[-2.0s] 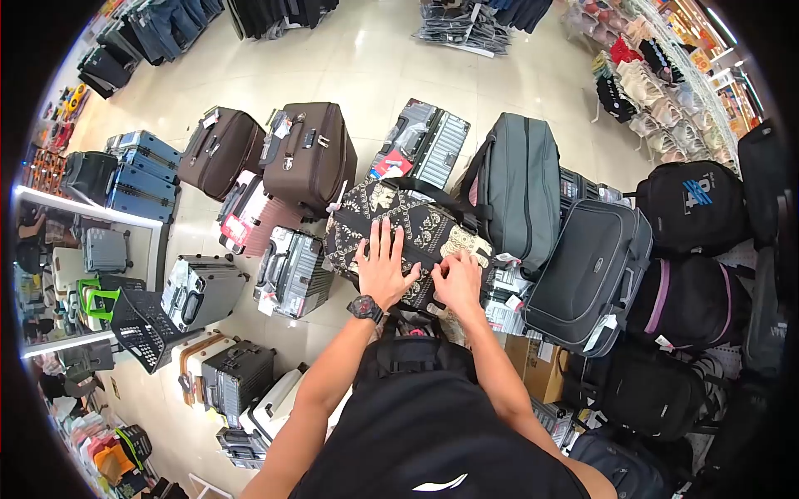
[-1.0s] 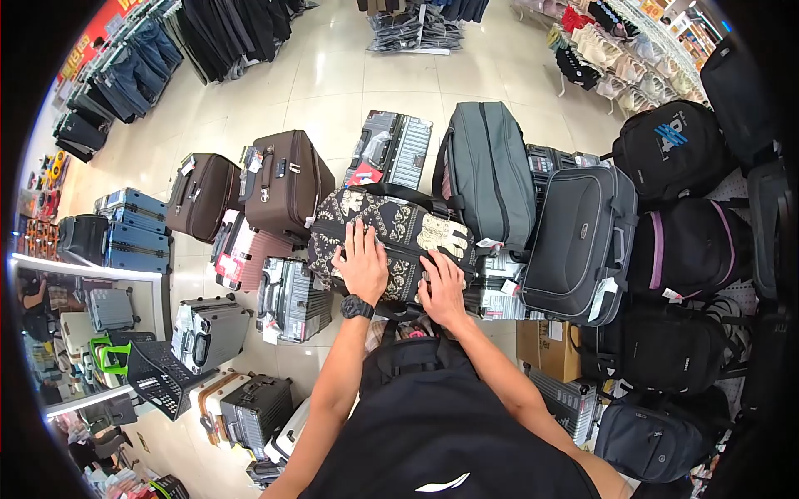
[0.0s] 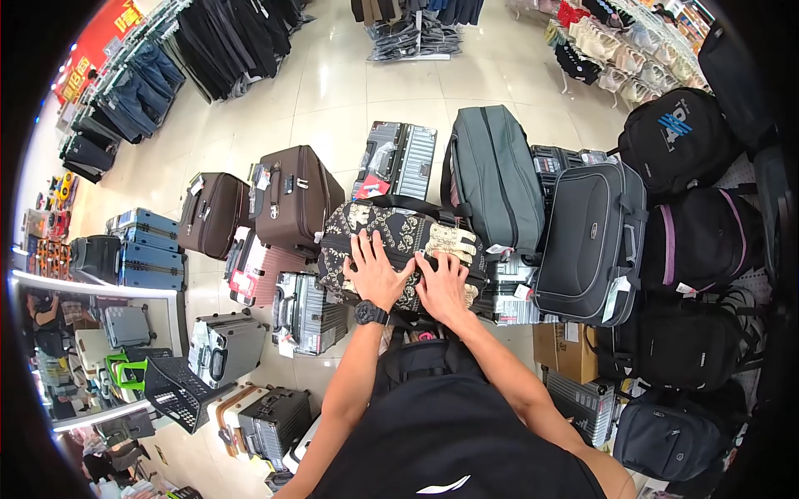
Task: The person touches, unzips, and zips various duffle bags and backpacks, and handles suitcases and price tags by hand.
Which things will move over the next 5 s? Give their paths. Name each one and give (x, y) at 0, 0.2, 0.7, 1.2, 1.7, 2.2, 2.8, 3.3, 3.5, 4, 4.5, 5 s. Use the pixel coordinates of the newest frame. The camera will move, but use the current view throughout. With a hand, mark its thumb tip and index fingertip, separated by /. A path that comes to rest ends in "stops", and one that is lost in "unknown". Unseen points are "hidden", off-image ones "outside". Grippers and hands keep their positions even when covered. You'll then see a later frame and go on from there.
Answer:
black elephant-pattern duffle bag: (402, 256) (402, 257) (414, 265) (429, 269) (434, 270) (425, 273) (483, 304) stops
left hand: (412, 260)/(375, 232) (422, 264)/(378, 230) (426, 267)/(380, 233) (424, 271)/(383, 234) (419, 269)/(385, 235) (408, 268)/(401, 243) (536, 354)/(549, 331) (603, 387)/(613, 375) (633, 374)/(644, 359) (695, 362)/(717, 322) (697, 352)/(713, 313) (694, 354)/(714, 318)
right hand: (423, 282)/(420, 255) (430, 271)/(430, 259) (444, 277)/(443, 264) (488, 297)/(485, 287) (507, 325)/(510, 318) (457, 427)/(457, 426) (500, 407)/(497, 405) (520, 427)/(519, 424) (543, 420)/(542, 417) (676, 390)/(683, 398) (686, 368)/(689, 389) (687, 376)/(693, 391)

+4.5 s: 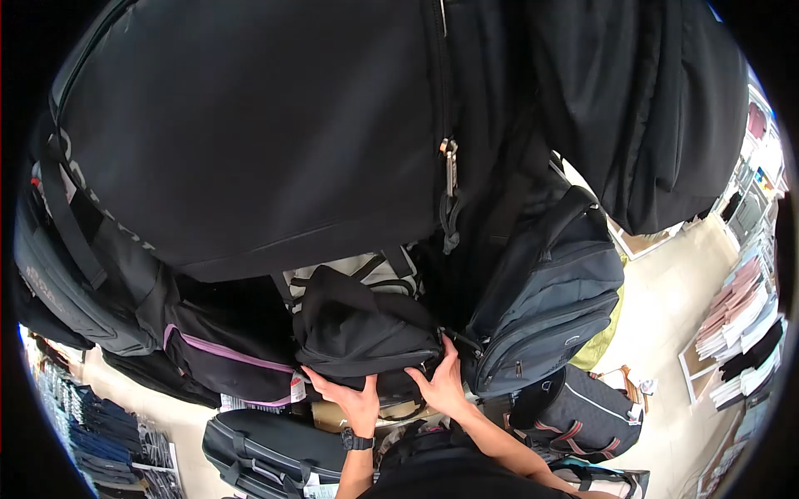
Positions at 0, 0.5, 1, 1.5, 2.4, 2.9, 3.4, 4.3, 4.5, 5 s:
left hand: (375, 370)/(304, 367) (378, 381)/(306, 377) (468, 403)/(466, 383) (512, 370)/(502, 361) (505, 357)/(497, 358) (509, 410)/(513, 396) (539, 485)/(547, 480) outside outside outside
right hand: (407, 373)/(447, 336) (418, 376)/(448, 338) (479, 405)/(481, 393) (517, 379)/(531, 363) (516, 369)/(522, 365) (494, 412)/(505, 400) (515, 492)/(527, 484) outside outside outside

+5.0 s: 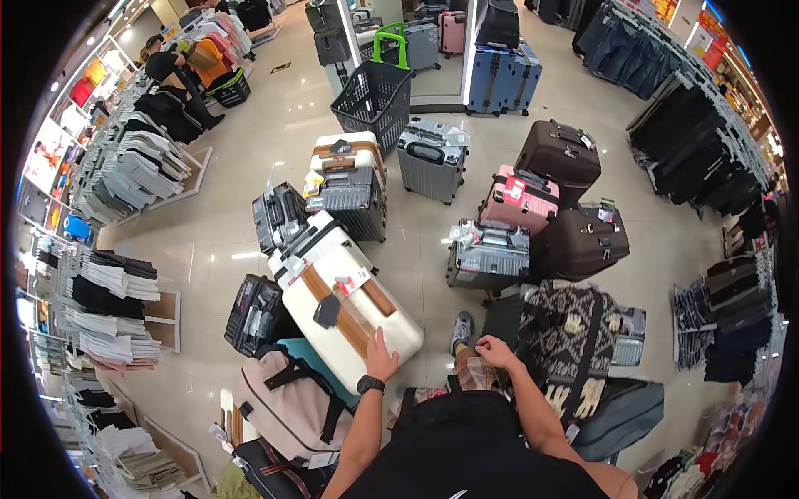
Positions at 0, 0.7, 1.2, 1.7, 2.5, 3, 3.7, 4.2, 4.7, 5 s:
left hand: (396, 353)/(379, 327) (405, 358)/(387, 326) (411, 357)/(387, 327) (404, 332)/(379, 327) (400, 241)/(390, 247) (417, 261)/(414, 275) (341, 297)/(332, 314) (373, 287)/(350, 303) (423, 258)/(423, 284) (457, 239)/(469, 253)
right hand: (476, 348)/(479, 343) (501, 315)/(502, 313) (498, 288)/(500, 289) (425, 203)/(427, 202) (411, 153)/(414, 156) (386, 150)/(388, 153) (412, 173)/(414, 175) (375, 180)/(378, 182) (330, 244)/(315, 258) (349, 261)/(337, 291)

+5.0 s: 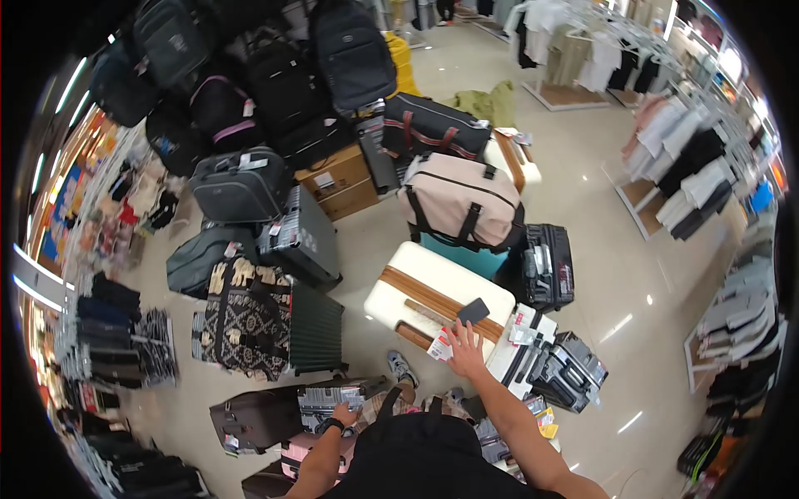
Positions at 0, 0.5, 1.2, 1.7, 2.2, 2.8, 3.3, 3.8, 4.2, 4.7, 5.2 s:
black elephant-pattern duffle bag: (248, 318) (248, 318) (248, 318) (231, 312) (237, 311) (231, 306) (229, 293) (224, 302) (228, 307) (220, 309) (219, 303)
left hand: (359, 411)/(347, 401) (341, 390)/(337, 382) (246, 354)/(236, 343) (230, 268)/(223, 259) (239, 256)/(234, 253) (237, 253)/(233, 251) (233, 251)/(229, 251) (225, 259)/(222, 259) (214, 339)/(211, 339) (212, 337)/(206, 337) (221, 342)/(206, 339)
right hand: (450, 360)/(448, 327) (447, 365)/(445, 329) (444, 361)/(446, 329) (441, 360)/(448, 328) (395, 335)/(416, 308) (407, 295)/(414, 294) (302, 225)/(301, 223) (235, 254)/(226, 249) (239, 256)/(231, 252) (216, 331)/(208, 330) (212, 337)/(212, 332)

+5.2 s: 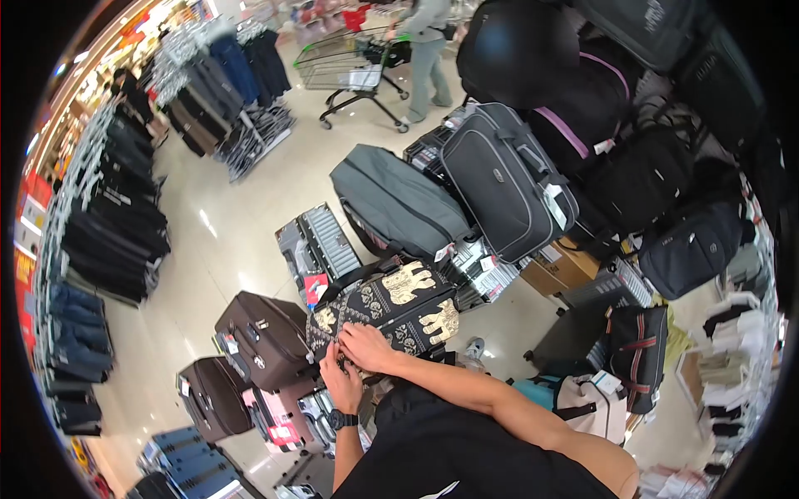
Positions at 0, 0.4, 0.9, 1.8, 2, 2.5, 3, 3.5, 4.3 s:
left hand: (346, 365)/(332, 343) (347, 369)/(339, 345) (350, 368)/(342, 343) (421, 332)/(418, 312) (421, 332)/(419, 312) (422, 335)/(421, 315) (422, 334)/(420, 314) (509, 289)/(513, 273) (570, 233)/(569, 225)
right hand: (342, 347)/(346, 340) (356, 341)/(357, 332) (460, 290)/(463, 286) (458, 286)/(455, 291) (458, 287)/(455, 292) (456, 291)/(459, 291) (490, 306)/(488, 307) (531, 386)/(529, 386) (538, 393)/(536, 393)

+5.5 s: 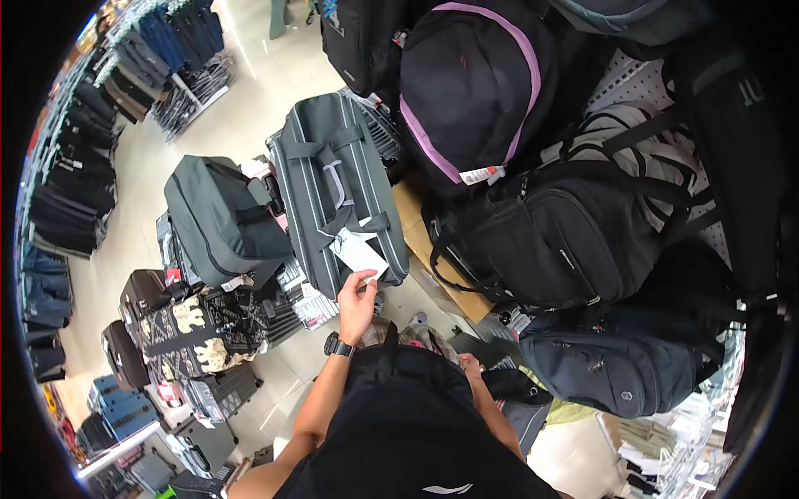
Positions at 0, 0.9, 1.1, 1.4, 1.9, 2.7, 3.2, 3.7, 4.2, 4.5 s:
left hand: (373, 282)/(375, 274) (374, 265)/(373, 255) (371, 259)/(371, 249) (371, 259)/(372, 254) (369, 266)/(372, 259) (364, 249)/(365, 237) (363, 247)/(364, 236) (365, 246)/(367, 236) (375, 258)/(375, 247) (387, 280)/(386, 260)
right hand: (456, 356)/(454, 356) (473, 349)/(470, 349) (469, 347)/(466, 347) (462, 343)/(459, 345) (458, 341)/(457, 343) (456, 349)/(461, 347) (461, 342)/(460, 344) (457, 341)/(456, 341) (450, 339)/(451, 341) (455, 335)/(454, 336)

